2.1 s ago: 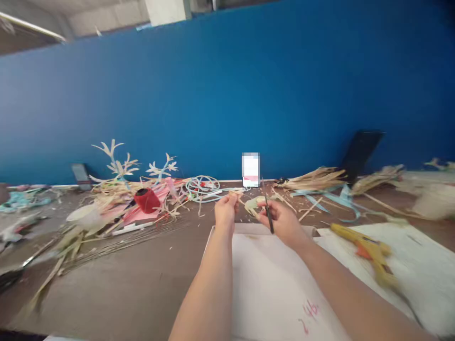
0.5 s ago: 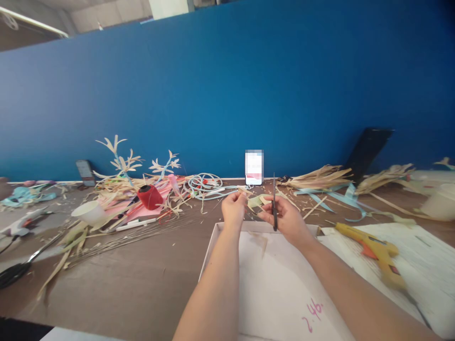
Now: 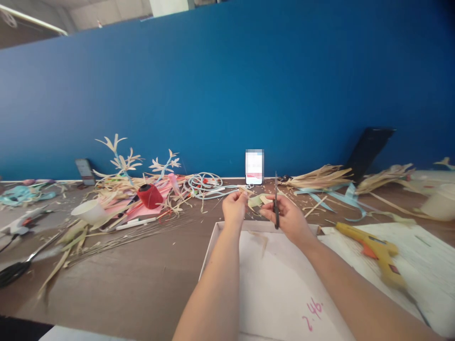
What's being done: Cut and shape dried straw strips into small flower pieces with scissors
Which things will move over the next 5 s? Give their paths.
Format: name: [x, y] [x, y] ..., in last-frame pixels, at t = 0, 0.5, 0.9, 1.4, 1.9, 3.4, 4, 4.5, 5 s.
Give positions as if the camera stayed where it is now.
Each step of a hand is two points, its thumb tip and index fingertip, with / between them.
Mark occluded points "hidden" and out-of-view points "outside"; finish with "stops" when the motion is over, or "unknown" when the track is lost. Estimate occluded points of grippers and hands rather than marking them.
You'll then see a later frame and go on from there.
black scissors: [276, 207] [276, 206] [275, 207] [281, 204] [281, 203] [268, 222] [266, 221] [267, 221] [276, 207]
right hand: [262, 212]/[267, 198] [264, 209]/[267, 199] [261, 213]/[266, 199] [267, 206]/[270, 199] [269, 205]/[271, 197] [255, 221]/[254, 219] [255, 219]/[254, 220] [255, 219]/[254, 221] [266, 204]/[264, 204]

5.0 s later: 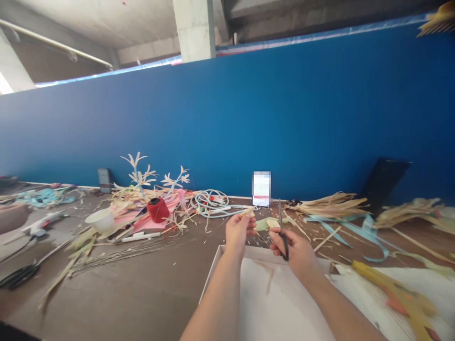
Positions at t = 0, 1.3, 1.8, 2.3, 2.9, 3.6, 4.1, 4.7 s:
black scissors: [282, 235] hidden hidden [280, 247] [295, 227] [307, 224] [318, 224] [322, 224]
small straw flower piece: [247, 212] [360, 260] [347, 261] [326, 215] [272, 221] [280, 220] [287, 222] [297, 221]
left hand: [251, 213]/[250, 215] [342, 248]/[346, 249] [330, 263]/[332, 259] [327, 213]/[321, 210] [272, 218]/[271, 219] [283, 227]/[281, 228] [281, 228]/[279, 229] [256, 213]/[255, 211]

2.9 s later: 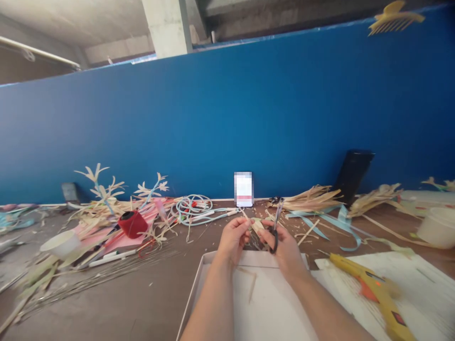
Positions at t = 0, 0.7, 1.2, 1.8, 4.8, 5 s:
black scissors: [275, 229] [286, 225] [297, 224] [300, 223] [282, 213] [281, 226]
small straw flower piece: [253, 225] [260, 223] [268, 224] [277, 222] hidden hidden
left hand: [251, 223]/[252, 223] [262, 231]/[262, 231] [261, 232]/[260, 232] [237, 218]/[237, 215] [298, 237]/[293, 244] [282, 231]/[277, 243]
right hand: [261, 231]/[263, 223] [271, 225]/[277, 211] [280, 221]/[285, 212] [284, 219]/[289, 211] [273, 231]/[271, 222] [270, 230]/[268, 220]

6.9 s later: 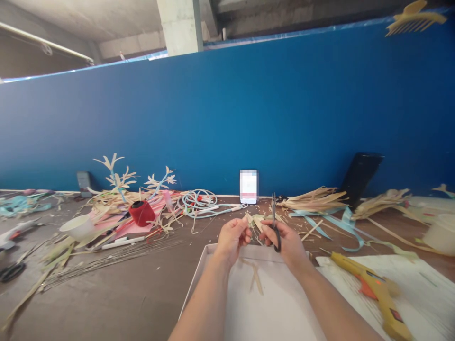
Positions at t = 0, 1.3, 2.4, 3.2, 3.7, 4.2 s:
left hand: [248, 218]/[247, 229] [251, 221]/[248, 217] [253, 223]/[252, 217] [249, 218]/[252, 224] [253, 222]/[252, 228] [247, 216]/[248, 229]

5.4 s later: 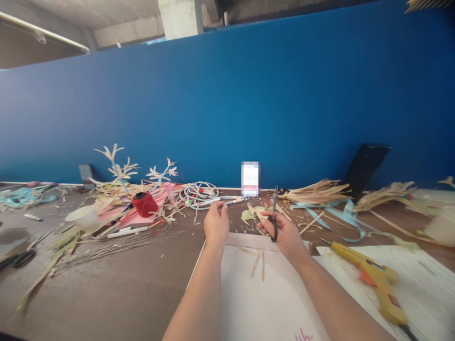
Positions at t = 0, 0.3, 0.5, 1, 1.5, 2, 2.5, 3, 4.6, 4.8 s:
black scissors: [274, 218] [276, 216] [278, 216] [264, 229] [271, 220] [271, 220] [286, 213] [274, 217] [285, 210] [285, 211]
small straw flower piece: [255, 215] [256, 214] [259, 216] [253, 221] [253, 214] [256, 215] [260, 213] [260, 216] outside outside
left hand: [225, 207]/[224, 204] [225, 214]/[228, 201] [227, 212]/[226, 199] [230, 212]/[229, 205] [250, 219]/[249, 205] [251, 214]/[253, 206] [252, 216]/[250, 206] [259, 219]/[256, 211] outside outside
right hand: [261, 219]/[262, 214] [264, 216]/[265, 213] [266, 215]/[265, 212] [254, 229]/[254, 220] [259, 224]/[260, 213] [259, 225]/[260, 211] [271, 215]/[273, 206] [261, 221]/[263, 209] [275, 213]/[278, 204] [276, 213]/[278, 205]

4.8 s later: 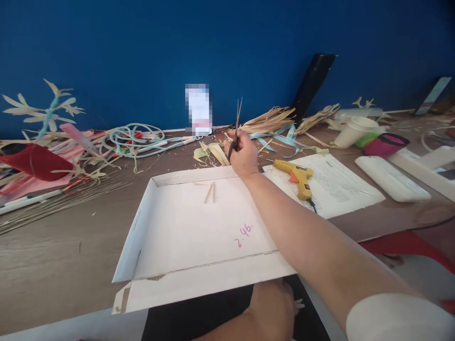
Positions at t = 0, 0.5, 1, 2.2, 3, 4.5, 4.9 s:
small straw flower piece: [299, 304] [277, 282] [234, 237] hidden [232, 111] hidden [200, 144]

